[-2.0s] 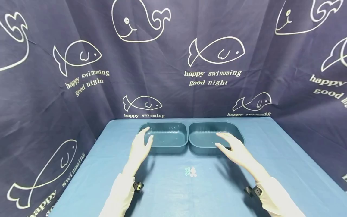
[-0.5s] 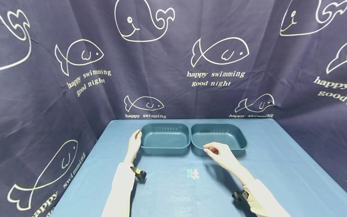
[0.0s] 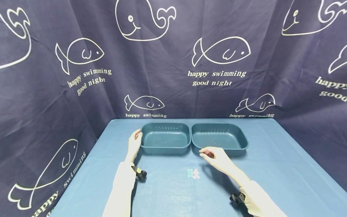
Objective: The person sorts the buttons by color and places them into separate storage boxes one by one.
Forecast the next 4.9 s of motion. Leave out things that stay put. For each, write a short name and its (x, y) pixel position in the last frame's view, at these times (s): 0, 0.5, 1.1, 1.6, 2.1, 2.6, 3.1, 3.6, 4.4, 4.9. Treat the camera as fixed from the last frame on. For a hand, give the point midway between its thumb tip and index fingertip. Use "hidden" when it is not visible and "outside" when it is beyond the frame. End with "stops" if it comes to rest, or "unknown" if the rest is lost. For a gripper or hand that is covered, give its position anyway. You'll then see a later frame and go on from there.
small pink button: (196, 170) (196, 170) (196, 170) (196, 170) (196, 171) (196, 171) (196, 171) (196, 171) (195, 163) (191, 154)
right hand: (203, 155) (201, 162) (201, 165) (201, 169) (199, 172) (200, 172) (200, 172) (200, 172) (199, 163) (194, 155)

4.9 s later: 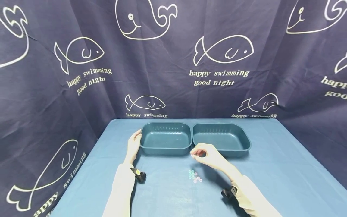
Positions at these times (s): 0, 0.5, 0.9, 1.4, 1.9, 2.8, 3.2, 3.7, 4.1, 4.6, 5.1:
small pink button: (192, 156) (187, 150) (181, 145) (175, 142) (172, 140) (170, 137) (169, 137) (170, 143) stops
right hand: (196, 157) (189, 150) (183, 145) (178, 141) (174, 140) (171, 137) (172, 137) (172, 137) (172, 135) (178, 135) (189, 140)

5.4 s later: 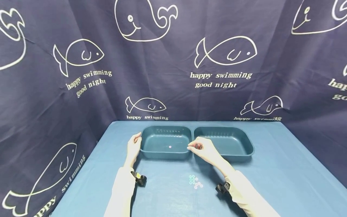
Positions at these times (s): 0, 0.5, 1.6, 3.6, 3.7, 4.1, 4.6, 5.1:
small pink button: (196, 179) (196, 179) (196, 179) (197, 178) (196, 176) (195, 164) (193, 154) (188, 146)
right hand: (191, 148) (195, 158) (201, 177) (203, 178) (202, 175) (201, 165) (198, 154) (192, 146)

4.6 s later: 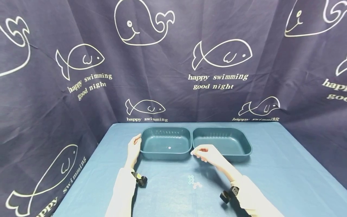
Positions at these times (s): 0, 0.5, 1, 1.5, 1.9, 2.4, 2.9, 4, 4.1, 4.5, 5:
small pink button: (191, 154) (187, 146) (182, 141) (177, 140) (175, 140) (173, 139) (175, 147) stops
right hand: (196, 154) (191, 146) (186, 142) (181, 140) (178, 140) (177, 140) (178, 140) (181, 139) (182, 140) (187, 141) (190, 148)

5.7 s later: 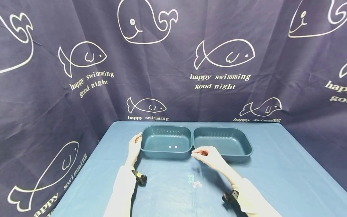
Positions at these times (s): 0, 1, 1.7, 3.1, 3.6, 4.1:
right hand: (196, 155) (201, 167) (203, 178) (204, 188) (204, 188) (203, 185)

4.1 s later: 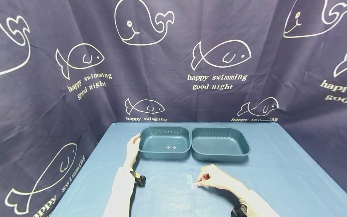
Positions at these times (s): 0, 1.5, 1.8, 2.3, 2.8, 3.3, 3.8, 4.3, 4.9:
small pink button: (198, 184) (193, 164) (191, 160) (187, 153) (184, 148) (182, 145) (180, 144) (178, 142) (177, 148)
right hand: (202, 185) (196, 165) (194, 160) (189, 153) (186, 148) (184, 144) (182, 144) (180, 143) (180, 142)

